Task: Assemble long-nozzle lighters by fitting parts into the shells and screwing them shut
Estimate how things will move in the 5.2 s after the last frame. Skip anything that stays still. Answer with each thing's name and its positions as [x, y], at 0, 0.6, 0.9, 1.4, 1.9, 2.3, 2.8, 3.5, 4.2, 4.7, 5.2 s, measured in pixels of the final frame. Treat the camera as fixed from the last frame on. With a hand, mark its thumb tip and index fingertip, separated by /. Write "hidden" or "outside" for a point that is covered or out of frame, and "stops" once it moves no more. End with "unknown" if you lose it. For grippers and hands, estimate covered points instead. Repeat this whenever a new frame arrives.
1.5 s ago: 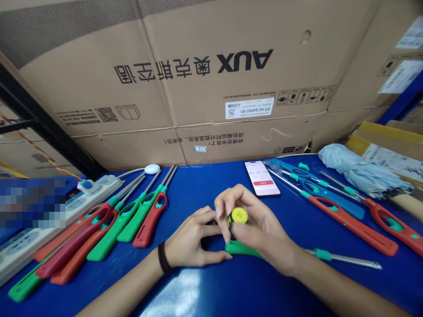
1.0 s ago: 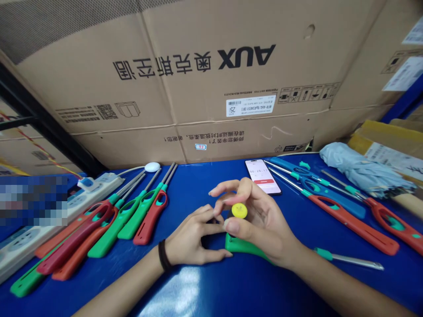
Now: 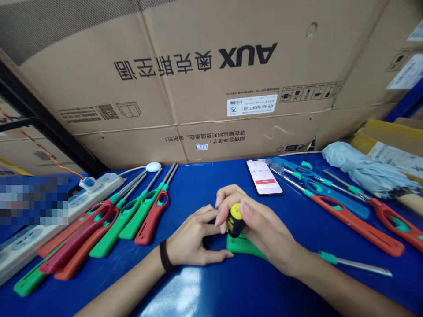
black and yellow screwdriver: [235, 222] [233, 228] [227, 231] [362, 263] [326, 269] [312, 267] [310, 254] [327, 264] [319, 257] [276, 209] [273, 216]
green long-nozzle lighter: [263, 252] [280, 254] [285, 255] [261, 252] [260, 250] [259, 253] [257, 250] [262, 268] [264, 260] [199, 215] [239, 206]
left hand: [233, 258]/[232, 236] [231, 254]/[233, 238] [232, 256]/[229, 243] [223, 264]/[229, 222] [236, 255]/[229, 232] [237, 265]/[228, 239] [237, 264]/[229, 237] [241, 284]/[230, 242] [242, 278]/[233, 240] [185, 247]/[180, 236] [257, 227]/[256, 240]
right hand: [239, 205]/[217, 230] [225, 220]/[220, 217] [235, 215]/[209, 231] [318, 256]/[312, 246] [304, 266]/[295, 260] [302, 262]/[286, 261] [285, 257]/[280, 253] [297, 281]/[311, 299] [295, 272]/[303, 277] [272, 216]/[262, 210] [238, 188]/[231, 197]

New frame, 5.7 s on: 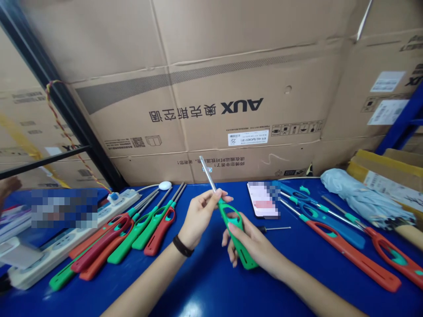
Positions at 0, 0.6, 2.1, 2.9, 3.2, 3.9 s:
green long-nozzle lighter: [230, 218] [232, 225] [224, 233] [134, 225] hidden hidden
green long-nozzle lighter: [157, 217] [157, 217] [157, 217] [157, 217] [147, 233] [143, 263]
red long-nozzle lighter: [167, 218] [167, 218] [167, 218] [167, 218] [164, 223] [165, 252]
green long-nozzle lighter: [140, 224] [140, 224] [140, 224] [140, 224] [131, 229] [133, 243]
dark red long-nozzle lighter: [118, 226] [118, 226] [118, 226] [118, 226] [118, 226] [112, 241]
orange long-nozzle lighter: [120, 238] [120, 238] [120, 238] [120, 238] [115, 243] [104, 259]
orange long-nozzle lighter: [98, 233] [98, 233] [98, 233] [98, 233] [98, 233] [120, 228]
left hand: [225, 190]/[228, 195] [229, 196]/[232, 203] [224, 209]/[234, 216] [174, 206]/[161, 194] [183, 210]/[158, 187] [183, 219]/[169, 203]
right hand: [226, 222]/[224, 223] [232, 222]/[228, 240] [227, 238]/[216, 248] [219, 251]/[214, 256] [219, 251]/[215, 259] [218, 255]/[214, 262]

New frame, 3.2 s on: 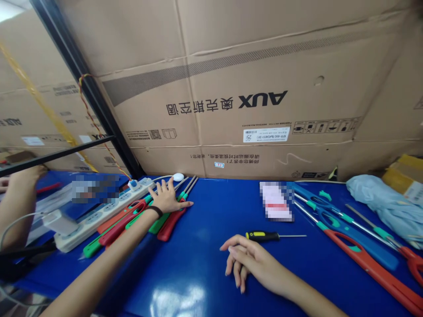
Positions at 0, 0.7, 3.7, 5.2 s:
green long-nozzle lighter: [162, 219] [158, 245] [171, 222] [189, 195]
red long-nozzle lighter: [177, 212] [177, 239] [178, 232] [191, 203]
green long-nozzle lighter: [149, 214] [149, 227] [170, 208] [190, 188]
dark red long-nozzle lighter: [126, 224] [133, 225] [203, 188] [217, 179]
orange long-nozzle lighter: [133, 228] [126, 238] [172, 199] [185, 181]
green long-nozzle lighter: [106, 235] [112, 231] [177, 193] [191, 178]
orange long-nozzle lighter: [126, 212] [139, 212] [181, 186] [190, 176]
left hand: [195, 202]/[172, 178] [194, 210]/[182, 194] unknown
right hand: [229, 246]/[223, 252] [228, 250]/[223, 255] [177, 256]/[181, 199] [198, 280]/[191, 261]

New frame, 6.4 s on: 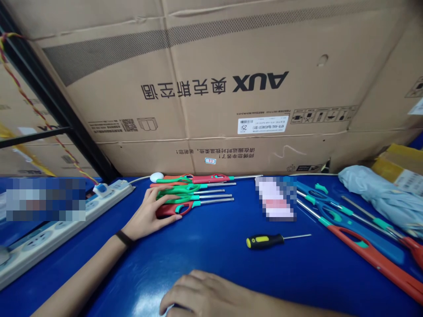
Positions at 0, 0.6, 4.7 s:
green long-nozzle lighter: [182, 197] [178, 205] outside
left hand: [179, 215]/[180, 199] [179, 211]/[175, 210] [253, 314]/outside
right hand: outside outside outside/[278, 313]

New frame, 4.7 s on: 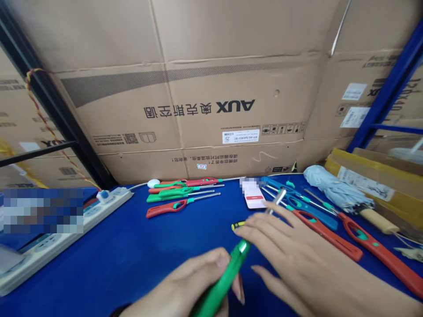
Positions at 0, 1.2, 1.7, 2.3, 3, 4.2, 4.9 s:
black and yellow screwdriver: [239, 226] [239, 226] [239, 226] [239, 226] [260, 239] [227, 204] [225, 209]
green long-nozzle lighter: [237, 260] [237, 200] [237, 207] [221, 201] [223, 211] [254, 250] [254, 259]
left hand: [226, 242]/[235, 279] [217, 241]/[216, 213] [213, 231]/[215, 212] [206, 222]/[206, 208] [208, 225]/[206, 220] [229, 261]/[221, 238] [229, 264]/[224, 241]
right hand: [257, 260]/[242, 245] [243, 190]/[240, 197] [238, 199]/[240, 207] [224, 231]/[228, 212] [254, 261]/[243, 232] [226, 214]/[224, 198] [224, 223]/[221, 203]

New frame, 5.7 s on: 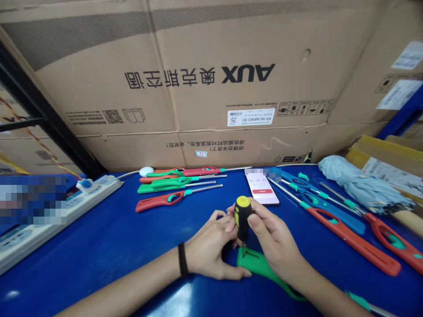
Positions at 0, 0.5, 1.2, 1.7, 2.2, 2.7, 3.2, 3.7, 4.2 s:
black and yellow screwdriver: [243, 222] [252, 220] [250, 217] [259, 221] [264, 222] [269, 216] [253, 214] [249, 215] [258, 223]
green long-nozzle lighter: [274, 273] [272, 262] [269, 269] [278, 276] [279, 276] [281, 274] [280, 275] [278, 274] [276, 275]
left hand: [247, 281]/[241, 250] [243, 270]/[234, 245] [246, 271]/[237, 246] [248, 273]/[237, 250] [249, 274]/[238, 251] [251, 275]/[243, 248] [247, 274]/[243, 246] [248, 275]/[241, 248] [247, 274]/[237, 249]
right hand: [247, 215]/[230, 218] [246, 228]/[251, 220] [264, 206]/[240, 219] [274, 200]/[248, 222] [280, 195]/[256, 228] [292, 188]/[256, 220] [270, 194]/[241, 209] [261, 195]/[243, 206] [278, 196]/[251, 235]

